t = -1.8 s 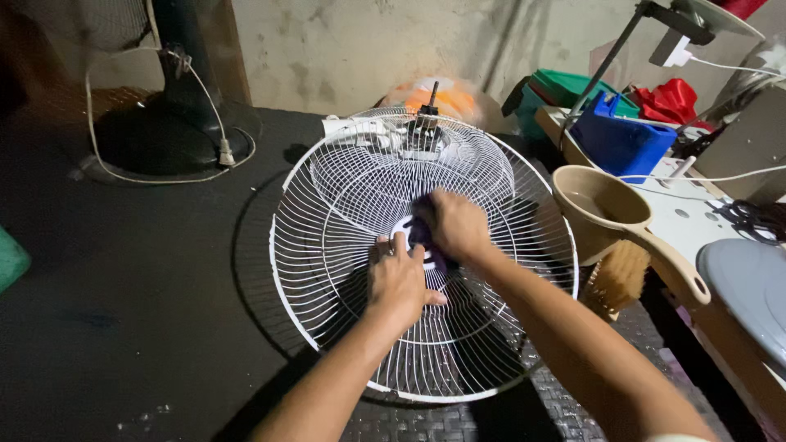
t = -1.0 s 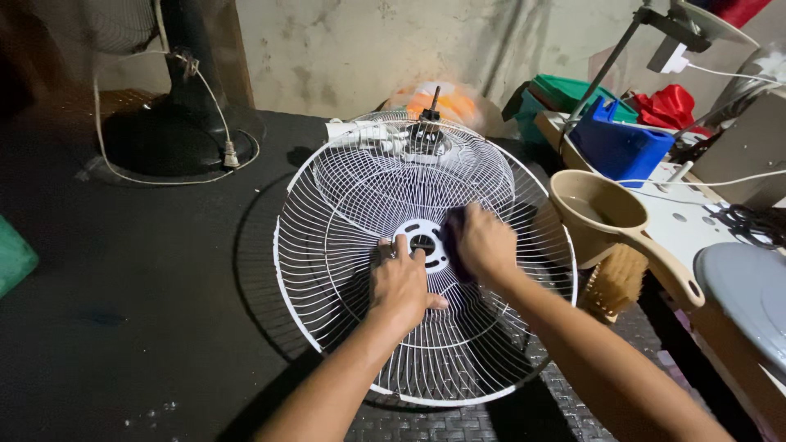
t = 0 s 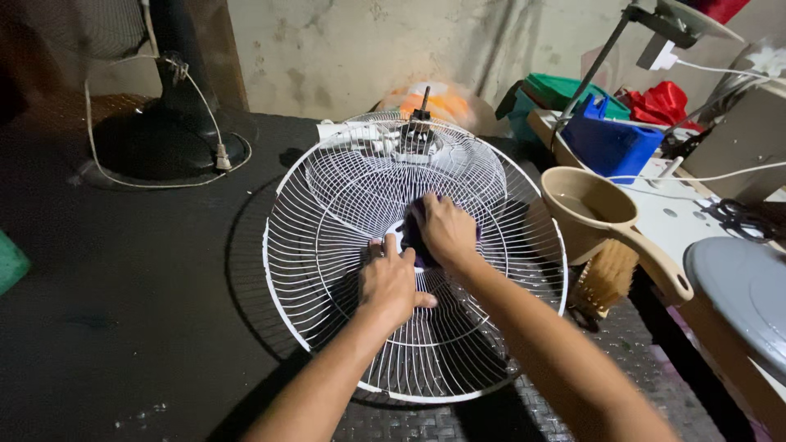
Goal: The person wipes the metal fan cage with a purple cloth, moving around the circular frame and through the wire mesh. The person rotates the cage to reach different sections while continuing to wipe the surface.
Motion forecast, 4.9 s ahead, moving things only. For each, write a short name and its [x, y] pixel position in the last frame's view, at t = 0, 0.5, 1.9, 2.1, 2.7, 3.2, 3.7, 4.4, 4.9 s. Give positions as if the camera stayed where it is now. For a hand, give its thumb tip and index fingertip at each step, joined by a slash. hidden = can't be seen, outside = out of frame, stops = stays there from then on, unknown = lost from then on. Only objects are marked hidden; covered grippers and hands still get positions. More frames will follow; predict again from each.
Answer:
purple cloth: [420, 230] [418, 231] [484, 348] [478, 345] [443, 253] [428, 206] [428, 192] [410, 223] [399, 191]
left hand: [437, 305]/[403, 261] [435, 304]/[401, 261] [387, 296]/[408, 249] [387, 292]/[410, 247] [404, 293]/[402, 258] [434, 319]/[402, 257] [426, 310]/[409, 251] [442, 318]/[404, 254] [419, 311]/[405, 254]
right hand: [414, 208]/[429, 205] [413, 204]/[427, 206] [476, 317]/[490, 328] [469, 315]/[486, 329] [437, 214]/[455, 219] [426, 180]/[439, 179] [424, 166]/[438, 169] [403, 201]/[417, 199] [389, 168]/[405, 165]

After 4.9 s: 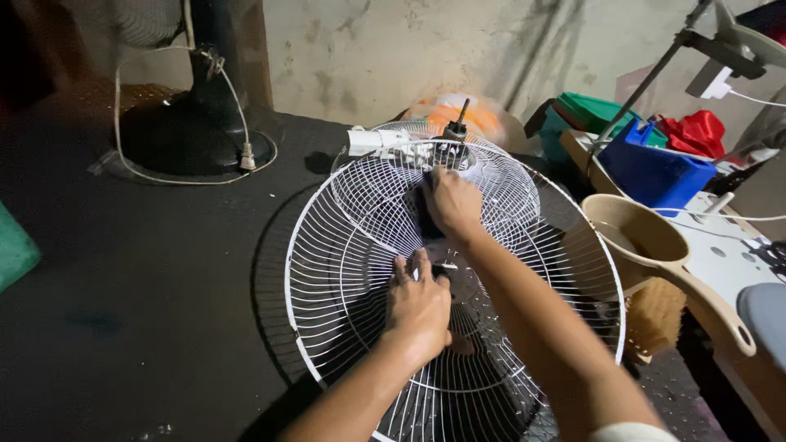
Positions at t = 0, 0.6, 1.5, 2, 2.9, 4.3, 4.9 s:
purple cloth: [429, 207] [427, 228] [412, 207] [466, 247] [407, 211] [411, 226] [406, 219]
left hand: [445, 341]/[433, 278] [457, 343]/[433, 274] [435, 303]/[431, 287] [457, 336]/[427, 283] [448, 334]/[436, 287] [434, 324]/[420, 291] [451, 331]/[422, 289]
right hand: [421, 182]/[437, 181] [419, 210]/[432, 209] [404, 182]/[412, 175] [438, 222]/[451, 208] [410, 201]/[398, 182] [420, 233]/[394, 209] [411, 222]/[386, 202]

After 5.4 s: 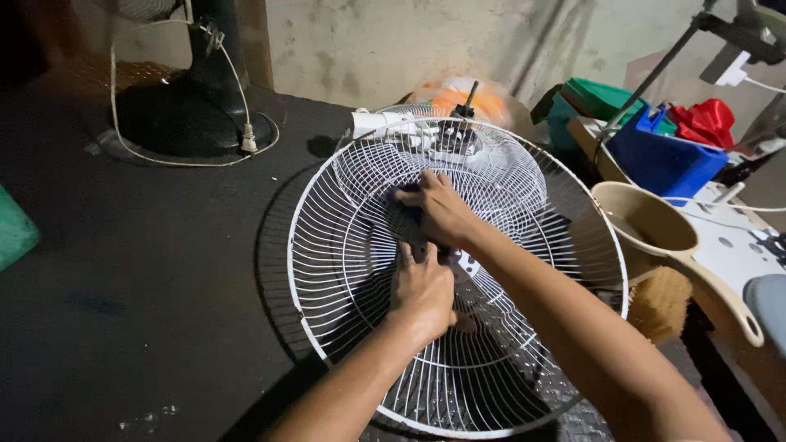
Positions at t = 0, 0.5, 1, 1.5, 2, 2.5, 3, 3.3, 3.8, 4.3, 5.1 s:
purple cloth: [411, 212] [452, 230] [419, 183] [425, 179] [460, 183] [430, 213] [437, 182] [436, 211] [437, 218] [438, 210] [451, 215]
left hand: [452, 323]/[427, 282] [456, 321]/[435, 273] [460, 326]/[437, 274] [449, 318]/[439, 271] [462, 328]/[437, 264] [466, 330]/[438, 266] [464, 328]/[440, 261] [465, 333]/[438, 266] [472, 338]/[441, 266] [466, 332]/[447, 271] [470, 338]/[445, 264]
right hand: [420, 221]/[396, 197] [464, 221]/[432, 209] [415, 184]/[415, 164] [423, 187]/[418, 162] [463, 164]/[468, 143] [444, 220]/[426, 199] [447, 202]/[436, 173] [441, 220]/[432, 190] [441, 223]/[435, 202] [443, 217]/[442, 188] [449, 192]/[452, 176]

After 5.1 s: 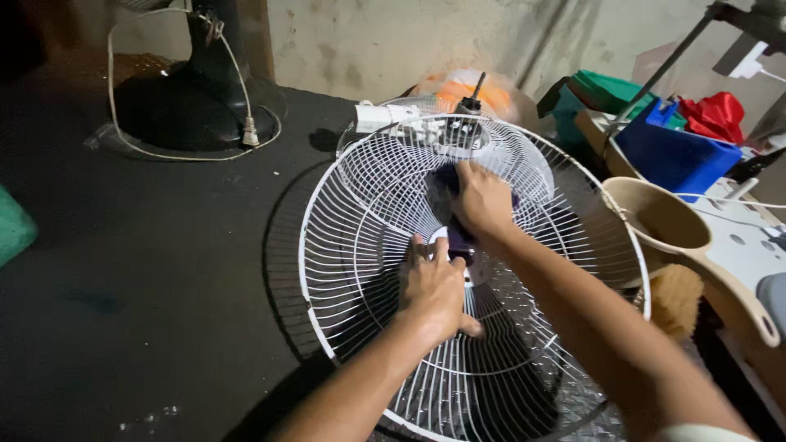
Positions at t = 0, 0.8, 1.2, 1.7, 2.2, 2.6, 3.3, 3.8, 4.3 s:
white wire fan cage: [467, 263] [468, 277] [447, 266] [446, 270] [450, 269] [455, 269] stops
purple cloth: [459, 210] [501, 240] [631, 243] [568, 345] [505, 243] [470, 185] [463, 216] [464, 223] [461, 218]
left hand: [478, 336]/[454, 260] [468, 353]/[454, 278] [430, 333]/[432, 272] [403, 295]/[432, 270] [446, 340]/[420, 272] [452, 343]/[442, 274] [457, 344]/[430, 285] [457, 341]/[429, 283] [458, 340]/[438, 282]
right hand: [458, 186]/[461, 169] [548, 219]/[542, 210] [680, 184]/[666, 178] [604, 307]/[596, 304] [510, 214]/[504, 209] [445, 184]/[458, 158] [450, 227]/[454, 192] [450, 236]/[453, 202] [446, 226]/[450, 194]

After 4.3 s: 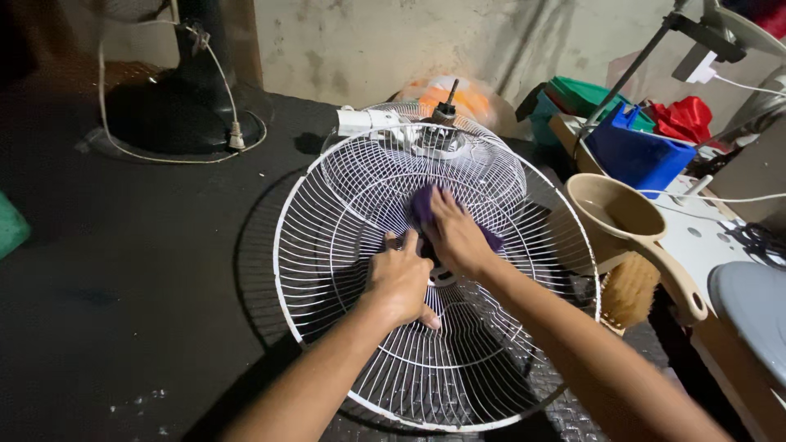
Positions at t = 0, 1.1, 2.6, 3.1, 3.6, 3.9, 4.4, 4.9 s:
white wire fan cage: [435, 263] [413, 262] [438, 255] [433, 252] [435, 252] [434, 252] [437, 253] [440, 255]
purple cloth: [440, 216] [521, 292] [444, 186] [436, 186] [435, 191] [436, 210] [428, 187] [423, 179]
left hand: [436, 330]/[417, 277] [399, 315]/[408, 266] [427, 330]/[426, 256] [424, 328]/[419, 255] [425, 328]/[419, 254] [426, 330]/[418, 255] [428, 328]/[418, 261] [434, 325]/[415, 270]
right hand: [425, 224]/[429, 194] [525, 289]/[510, 267] [424, 192]/[432, 170] [411, 190]/[417, 168] [411, 197]/[413, 176] [424, 231]/[417, 207] [408, 195]/[411, 168] [417, 140]/[391, 149]

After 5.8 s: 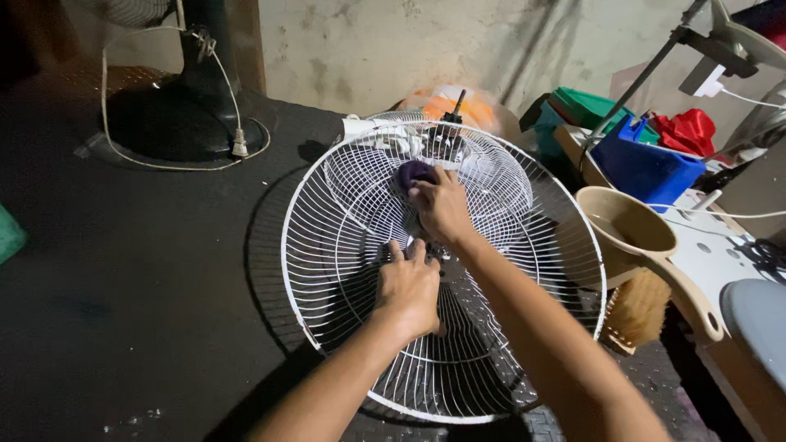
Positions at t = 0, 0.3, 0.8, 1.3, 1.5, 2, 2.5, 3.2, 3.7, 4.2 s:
white wire fan cage: [441, 259] [439, 257] [437, 255] [440, 257] [437, 258] [453, 275] [495, 269] [566, 329] [644, 354] [685, 359]
purple cloth: [419, 183] [423, 206] [422, 211] [429, 216] [424, 220] [463, 229] [452, 263] [481, 252] [532, 257] [549, 265]
left hand: [440, 336]/[426, 260] [441, 335]/[426, 257] [437, 318]/[424, 268] [322, 200]/[325, 200] [319, 198]/[327, 197] [318, 231]/[329, 174] [348, 206]/[355, 98] [397, 278]/[430, 151] [412, 303]/[495, 159] [447, 293]/[548, 150]
right hand: [413, 193]/[411, 184] [432, 216]/[423, 203] [429, 227]/[425, 208] [435, 221]/[432, 214] [432, 223]/[431, 216] [471, 221]/[470, 216] [442, 242]/[467, 231] [455, 227]/[464, 223] [508, 234]/[522, 240] [522, 243]/[535, 251]

